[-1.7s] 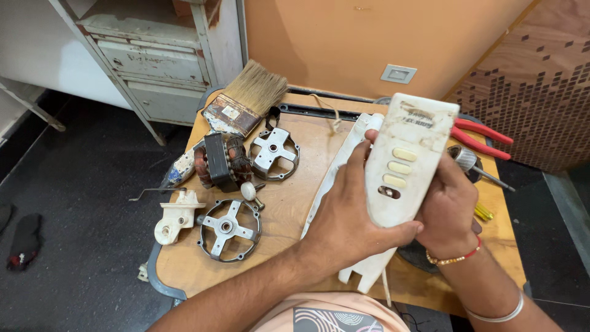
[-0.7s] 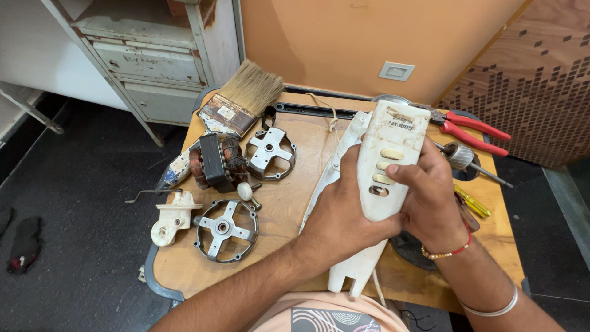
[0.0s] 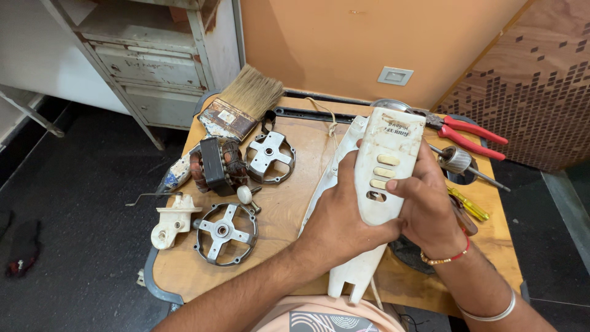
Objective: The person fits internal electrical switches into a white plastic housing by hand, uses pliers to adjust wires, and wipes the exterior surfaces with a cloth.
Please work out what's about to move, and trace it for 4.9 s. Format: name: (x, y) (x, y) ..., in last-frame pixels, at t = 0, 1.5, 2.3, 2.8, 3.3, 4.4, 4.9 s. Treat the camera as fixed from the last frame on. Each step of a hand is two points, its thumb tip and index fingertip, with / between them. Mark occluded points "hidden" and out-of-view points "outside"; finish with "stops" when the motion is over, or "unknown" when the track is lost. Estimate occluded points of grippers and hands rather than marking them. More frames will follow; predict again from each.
white plastic housing with three buttons: (377, 196) (370, 197) (368, 194) (366, 195) (366, 195) (357, 198) (372, 208)
dark grey cloth: (409, 255) (409, 255) (409, 255) (409, 255) (409, 255) (421, 247) (393, 188)
left hand: (397, 223)/(357, 150) (388, 229)/(353, 147) (383, 223)/(350, 157) (386, 221)/(350, 157) (387, 221)/(349, 157) (367, 194)/(361, 167) (394, 203)/(382, 164)
right hand: (390, 184)/(386, 130) (366, 213)/(353, 194) (371, 206)/(357, 190) (378, 199)/(360, 176) (377, 198)/(358, 178) (438, 278)/(428, 241) (397, 181)/(403, 167)

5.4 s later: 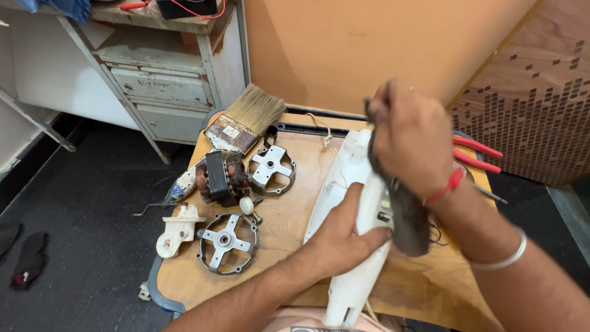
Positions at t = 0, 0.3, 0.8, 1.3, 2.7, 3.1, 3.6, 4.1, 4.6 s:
white plastic housing with three buttons: (371, 224) (368, 222) (365, 212) (363, 207) (349, 187) (353, 185) (354, 172) (347, 181) (298, 210)
dark grey cloth: (404, 203) (424, 119) (388, 152) (388, 149) (383, 286) (353, 241) (363, 230) (424, 277) (432, 275)
left hand: (385, 232)/(371, 197) (380, 231)/(371, 201) (378, 216)/(369, 188) (376, 209)/(371, 183) (332, 157)/(350, 147) (324, 152)/(354, 145) (320, 150)/(364, 148) (305, 149)/(346, 140) (274, 176)/(305, 169)
right hand: (378, 104)/(384, 104) (437, 65)/(436, 64) (366, 107)/(372, 115) (398, 139)/(399, 112) (399, 263)/(376, 258) (362, 246)/(347, 229) (364, 211)/(354, 194) (478, 277)/(458, 263) (442, 276)/(440, 251)

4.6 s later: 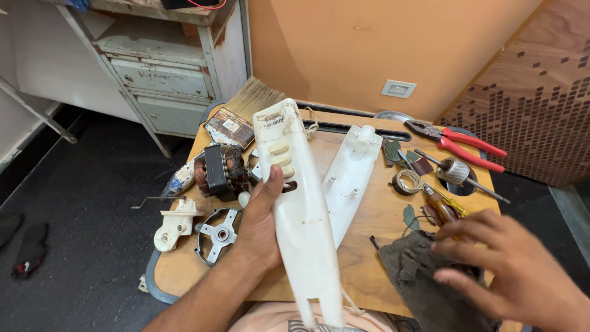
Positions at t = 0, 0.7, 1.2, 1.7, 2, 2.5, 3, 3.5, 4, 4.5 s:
white plastic housing with three buttons: (297, 205) (371, 189) (448, 159) (487, 154) (518, 146) (462, 153) (431, 144) (435, 147) (448, 157) (453, 152)
thin cream cord: (313, 127) (313, 127) (313, 127) (354, 113) (384, 65) (396, 101) (395, 132) (399, 133) (408, 163) (436, 143)
left hand: (273, 170)/(304, 163) (328, 147)/(356, 161) (346, 148)/(344, 97) (340, 117)/(349, 111) (365, 94)/(368, 91) (375, 136)/(372, 118) (395, 157)/(370, 154) (394, 104)/(401, 120) (402, 186)/(370, 185) (431, 187)/(392, 178)
right hand: (442, 272)/(440, 247) (384, 219)/(365, 190) (486, 184)/(433, 167) (522, 187)/(471, 170) (550, 181)/(472, 154) (487, 162)/(437, 150) (437, 169)/(422, 147) (453, 167)/(416, 147) (475, 162)/(418, 162) (473, 148)/(440, 169)

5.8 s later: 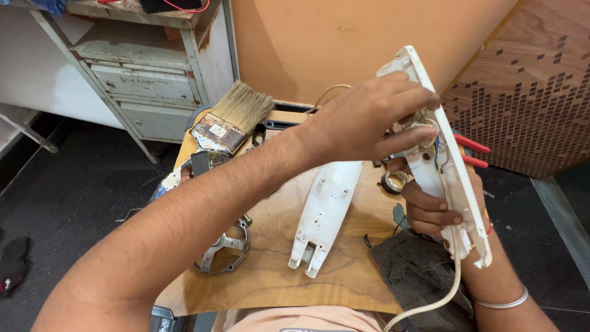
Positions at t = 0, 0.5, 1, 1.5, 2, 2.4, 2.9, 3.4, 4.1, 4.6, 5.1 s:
white plastic housing with three buttons: (442, 157) (447, 157) (448, 153) (447, 153) (449, 152) (436, 156) (430, 163) (413, 153) (354, 186) (339, 191) (331, 189)
white plastic back cover: (328, 200) (328, 200) (328, 200) (328, 200) (328, 200) (328, 200) (328, 200) (328, 200) (328, 200) (328, 200) (337, 191)
thin cream cord: (422, 131) (444, 149) (438, 142) (429, 151) (425, 145) (423, 166) (410, 154) (369, 138) (332, 145) (316, 125) (316, 125)
left hand: (432, 136)/(433, 106) (443, 154)/(437, 143) (449, 141)/(435, 119) (420, 191)/(432, 160) (401, 171)/(417, 165) (384, 190)/(405, 193) (403, 159)/(409, 122) (385, 147)/(377, 125) (326, 136)/(314, 142) (344, 174)/(329, 171) (338, 172)/(322, 163)
right hand: (443, 156)/(393, 168) (453, 149)/(425, 171) (458, 141)/(429, 166) (453, 147)/(423, 186) (455, 148)/(425, 168) (449, 152)/(412, 172) (447, 153)/(410, 167) (428, 149)/(401, 144) (365, 175)/(345, 178) (351, 195)/(335, 190) (362, 196)/(365, 191)

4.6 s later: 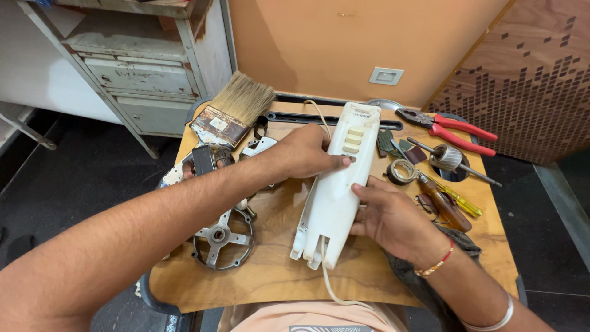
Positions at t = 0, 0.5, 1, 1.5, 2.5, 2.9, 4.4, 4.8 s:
white plastic housing with three buttons: (343, 181) (334, 179) (332, 178) (337, 160) (327, 166) (327, 163) stops
white plastic back cover: (306, 217) (324, 199) (342, 181) (360, 163) (345, 165) (348, 161) (348, 161) (344, 163)
thin cream cord: (322, 116) (322, 116) (322, 116) (322, 116) (322, 116) (322, 116) (315, 95) (312, 34)
left hand: (348, 164)/(331, 161) (342, 161)/(325, 153) (335, 153)/(323, 155) (331, 150)/(346, 136) (329, 127)/(331, 144) (329, 125)/(338, 142) (354, 155)/(320, 131) (351, 152)/(312, 131)
right hand: (355, 184)/(339, 180) (366, 185)/(369, 180) (364, 180)/(374, 164) (373, 146)/(368, 132) (349, 147)/(348, 134) (356, 147)/(355, 133) (320, 80)/(310, 93) (333, 38)/(328, 39)

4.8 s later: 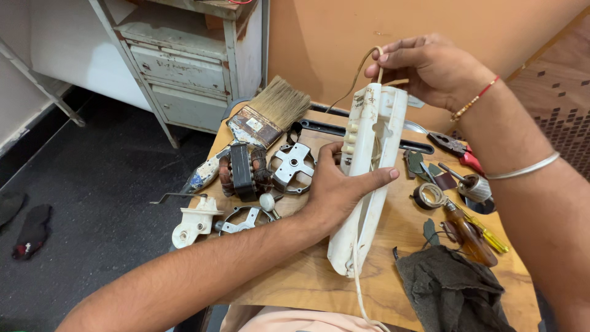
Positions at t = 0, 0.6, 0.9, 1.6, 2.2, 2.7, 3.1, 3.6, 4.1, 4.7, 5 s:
white plastic housing with three buttons: (357, 177) (353, 183) (354, 184) (363, 183) (367, 181) (367, 170) (361, 168) (358, 168) (355, 170) stops
white plastic back cover: (381, 183) (374, 187) (374, 189) (386, 185) (389, 187) (388, 174) (381, 168) (378, 168) (383, 171) (384, 176) (379, 172)
thin cream cord: (373, 53) (407, 75) (432, 112) (426, 121) (428, 116) (410, 84) (380, 78) (374, 83) (364, 84) (344, 96) (344, 95)
left hand: (391, 173)/(348, 145) (382, 168)/(343, 150) (384, 169)/(347, 148) (369, 139)/(351, 147) (386, 143)/(364, 148) (368, 116)/(366, 129) (349, 104)/(370, 126) (361, 113)/(367, 131) (353, 112)/(364, 128) (351, 112)/(370, 122) (352, 110)/(373, 121)
right hand: (386, 57)/(379, 58) (404, 97)/(404, 83) (418, 124)/(421, 122) (405, 131)/(401, 130) (409, 131)/(402, 134) (389, 175)/(389, 132) (385, 265)/(394, 206) (389, 283)/(395, 257) (391, 277)/(409, 273) stops

